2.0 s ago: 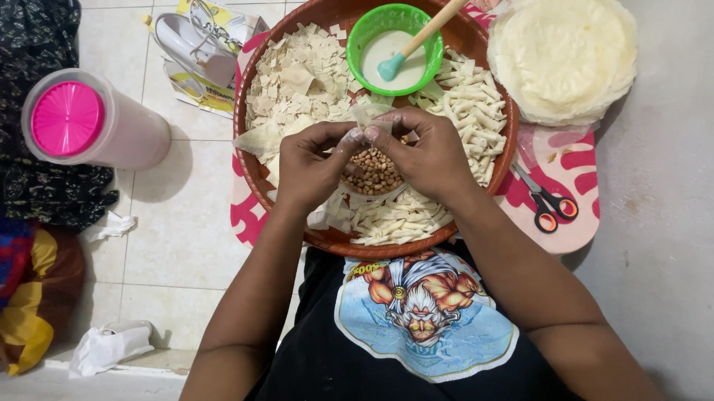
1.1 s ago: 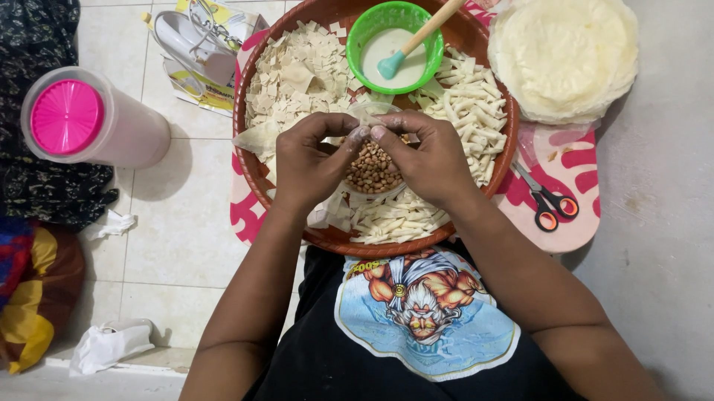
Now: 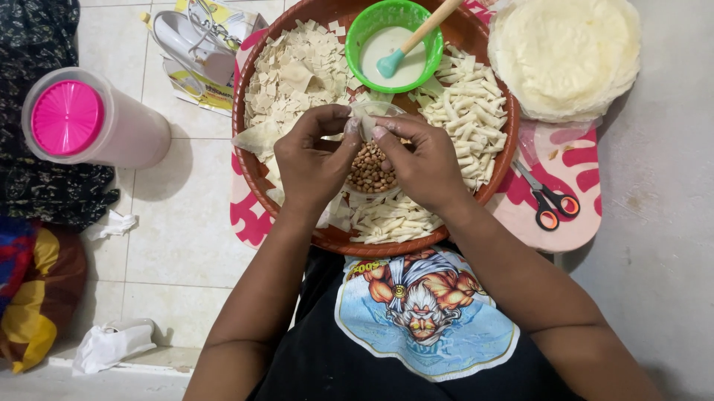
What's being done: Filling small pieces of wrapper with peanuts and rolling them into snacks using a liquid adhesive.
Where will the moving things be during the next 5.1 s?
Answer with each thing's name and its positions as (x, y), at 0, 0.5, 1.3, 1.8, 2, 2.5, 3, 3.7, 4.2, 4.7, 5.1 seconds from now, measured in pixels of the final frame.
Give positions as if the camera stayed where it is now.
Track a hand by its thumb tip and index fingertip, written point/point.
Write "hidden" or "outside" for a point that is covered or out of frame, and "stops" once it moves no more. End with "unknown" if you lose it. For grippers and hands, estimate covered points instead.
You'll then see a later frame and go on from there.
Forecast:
small wrapper piece: (366, 123) (370, 120) (380, 78) (372, 47) (362, 40) (353, 29) (364, 29) (383, 56) (382, 76) (377, 93) (386, 106)
left hand: (353, 123)/(344, 114) (361, 129)/(344, 123) (375, 86)/(367, 75) (365, 59)/(356, 33) (354, 47)/(341, 26) (350, 35)/(338, 27) (356, 37)/(339, 9) (367, 65)/(356, 43) (374, 90)/(358, 73) (377, 105)/(355, 90) (383, 111)/(375, 105)
right hand: (378, 131)/(369, 119) (381, 131)/(373, 121) (389, 83)/(378, 93) (411, 54)/(396, 40) (413, 44)/(395, 47) (398, 59)/(378, 59) (404, 52)/(372, 29) (408, 84)/(394, 48) (399, 120)/(384, 72) (402, 127)/(381, 86) (403, 117)/(389, 96)

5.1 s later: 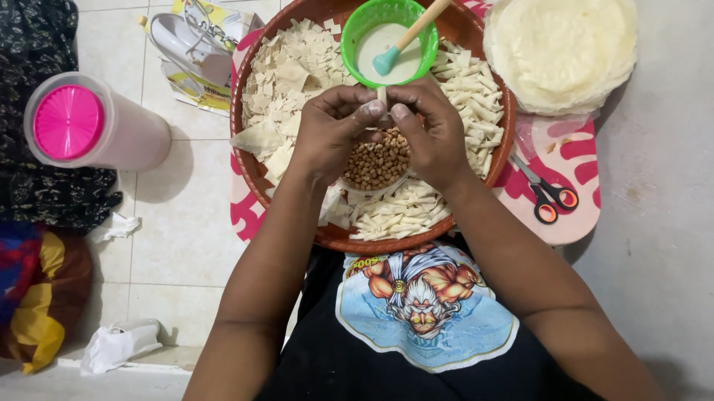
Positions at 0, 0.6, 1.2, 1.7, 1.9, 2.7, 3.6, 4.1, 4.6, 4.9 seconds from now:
small wrapper piece: (382, 99) (395, 106) (401, 103) (388, 98) (385, 100) (430, 120) hidden hidden hidden hidden
left hand: (379, 105)/(370, 99) (389, 120)/(383, 101) (390, 111)/(386, 98) (385, 107)/(382, 89) (387, 111)/(384, 94) (428, 135)/(427, 125) (466, 164)/(456, 160) (363, 159)/(368, 134) (273, 179)/(271, 166) (273, 184)/(273, 160)
right hand: (398, 109)/(384, 88) (403, 105)/(397, 101) (416, 94)/(412, 91) (418, 102)/(400, 90) (411, 107)/(393, 90) (497, 96)/(519, 36) (528, 99)/(539, 61) (535, 97)/(546, 61) (502, 110)/(497, 77) (504, 111)/(500, 82)

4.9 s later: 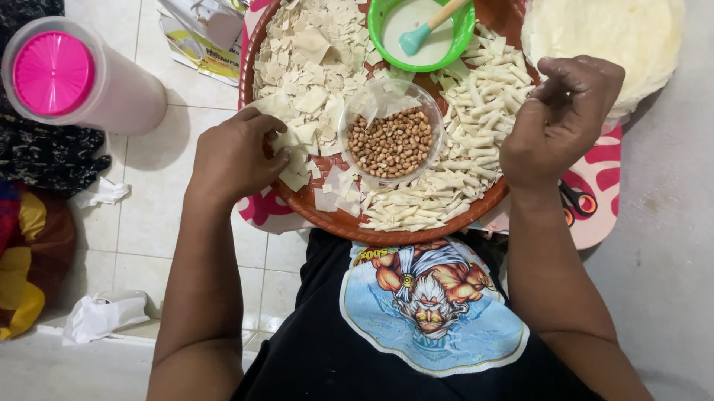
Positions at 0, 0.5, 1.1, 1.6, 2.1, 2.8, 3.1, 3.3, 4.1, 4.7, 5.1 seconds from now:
small wrapper piece: (269, 107) (266, 111) (272, 113) (339, 78) (296, 66) (363, 88) (356, 72) (360, 64) (356, 53) (361, 71) (361, 71)
left hand: (277, 159)/(278, 133) (251, 128)/(247, 92) (251, 115)/(249, 101) (309, 105)/(303, 94) (250, 117)/(241, 102) (346, 81)/(346, 71) (331, 72)/(329, 61) (336, 81)/(333, 59) (342, 78)/(331, 68) (353, 87)/(345, 83) (354, 91)/(346, 87)
right hand: (540, 100)/(544, 67) (540, 102)/(541, 68) (510, 96)/(505, 73) (368, 109)/(346, 34) (327, 71)/(286, 42) (391, 69)/(392, 70) (402, 124)/(401, 119) (400, 121)/(400, 117) (407, 128)/(407, 121) (423, 126)/(418, 122) (408, 146)/(411, 139)

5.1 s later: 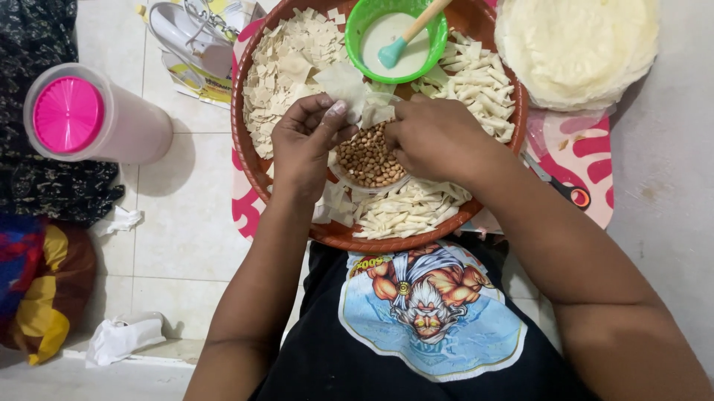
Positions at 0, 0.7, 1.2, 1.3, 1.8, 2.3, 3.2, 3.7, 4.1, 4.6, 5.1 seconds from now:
small wrapper piece: (341, 88) (359, 99) (369, 104) (366, 104) (366, 100) (360, 105) (383, 106) (378, 100) (379, 99) stops
left hand: (340, 106)/(333, 103) (353, 111)/(345, 105) (362, 126)/(350, 102) (361, 127)/(348, 104) (359, 121)/(344, 99) (357, 117)/(323, 79) (356, 128)/(330, 87) (350, 115)/(309, 82) (357, 112)/(310, 87) (366, 116)/(350, 111) (363, 108)/(354, 82)
right hand: (398, 154)/(401, 147) (378, 123)/(371, 112) (383, 118)/(370, 108) (381, 121)/(374, 114) (379, 118)/(370, 106) (376, 127)/(358, 102) (382, 112)/(376, 107) (370, 113)/(371, 103) (375, 114)/(372, 104) (382, 106)/(373, 100) (380, 100)/(373, 95)

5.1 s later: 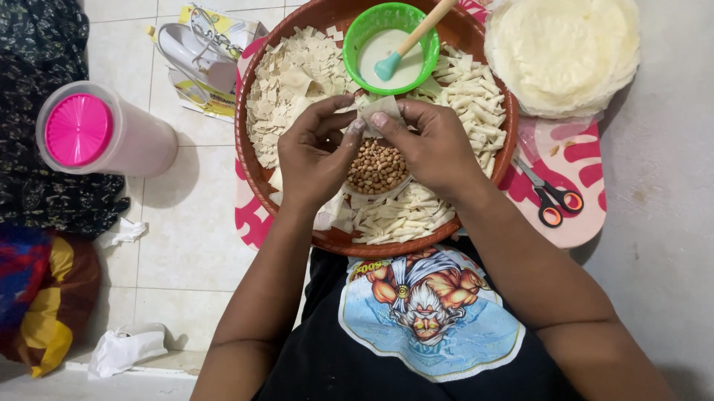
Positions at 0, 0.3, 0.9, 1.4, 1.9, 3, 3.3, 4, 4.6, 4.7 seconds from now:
small wrapper piece: (378, 115) (378, 113) (380, 113) (382, 113) (378, 113) (380, 105) (380, 104) (365, 60) (358, 40) (360, 37)
left hand: (358, 125)/(350, 101) (355, 123)/(332, 99) (368, 119)/(355, 111) (364, 119)/(351, 91) (363, 123)/(347, 81) (373, 113)/(361, 103) (372, 117)/(351, 73) (355, 73)/(346, 57) (353, 51)/(346, 34) (354, 50)/(346, 28)
right hand: (374, 118)/(368, 112) (378, 114)/(372, 114) (380, 111)/(370, 118) (384, 112)/(377, 116) (383, 116)/(376, 113) (386, 112)/(377, 111) (387, 116)/(381, 105) outside outside/(421, 9) outside

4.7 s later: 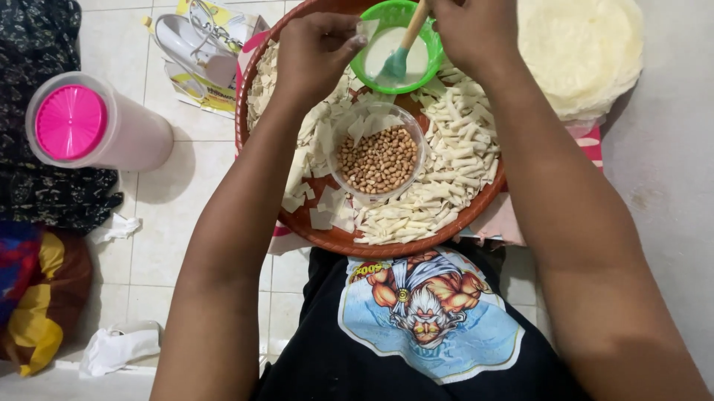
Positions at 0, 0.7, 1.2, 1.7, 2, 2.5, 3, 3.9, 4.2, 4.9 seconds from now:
small wrapper piece: (366, 31) (392, 42) (373, 31) (372, 36) (375, 40) (382, 60) (391, 99) (407, 110) (407, 119) (401, 124)
teal silicone brush with wooden handle: (411, 36) (421, 3) (428, 44) stops
left hand: (359, 44)/(352, 22) (378, 48)/(379, 35) (352, 43)/(360, 30) (350, 48)/(358, 27) (355, 53)/(363, 38) (364, 78)/(369, 59) (385, 111)/(384, 93) (396, 117)/(390, 110) (401, 124)/(388, 113) (406, 131)/(398, 107)
right hand: outside outside (458, 4)/(449, 15) (464, 31)/(468, 2) (416, 71)/(378, 20) (416, 103)/(386, 77) (403, 109)/(401, 99) (423, 122)/(411, 101) (427, 139)/(411, 114) (420, 154)/(408, 124)

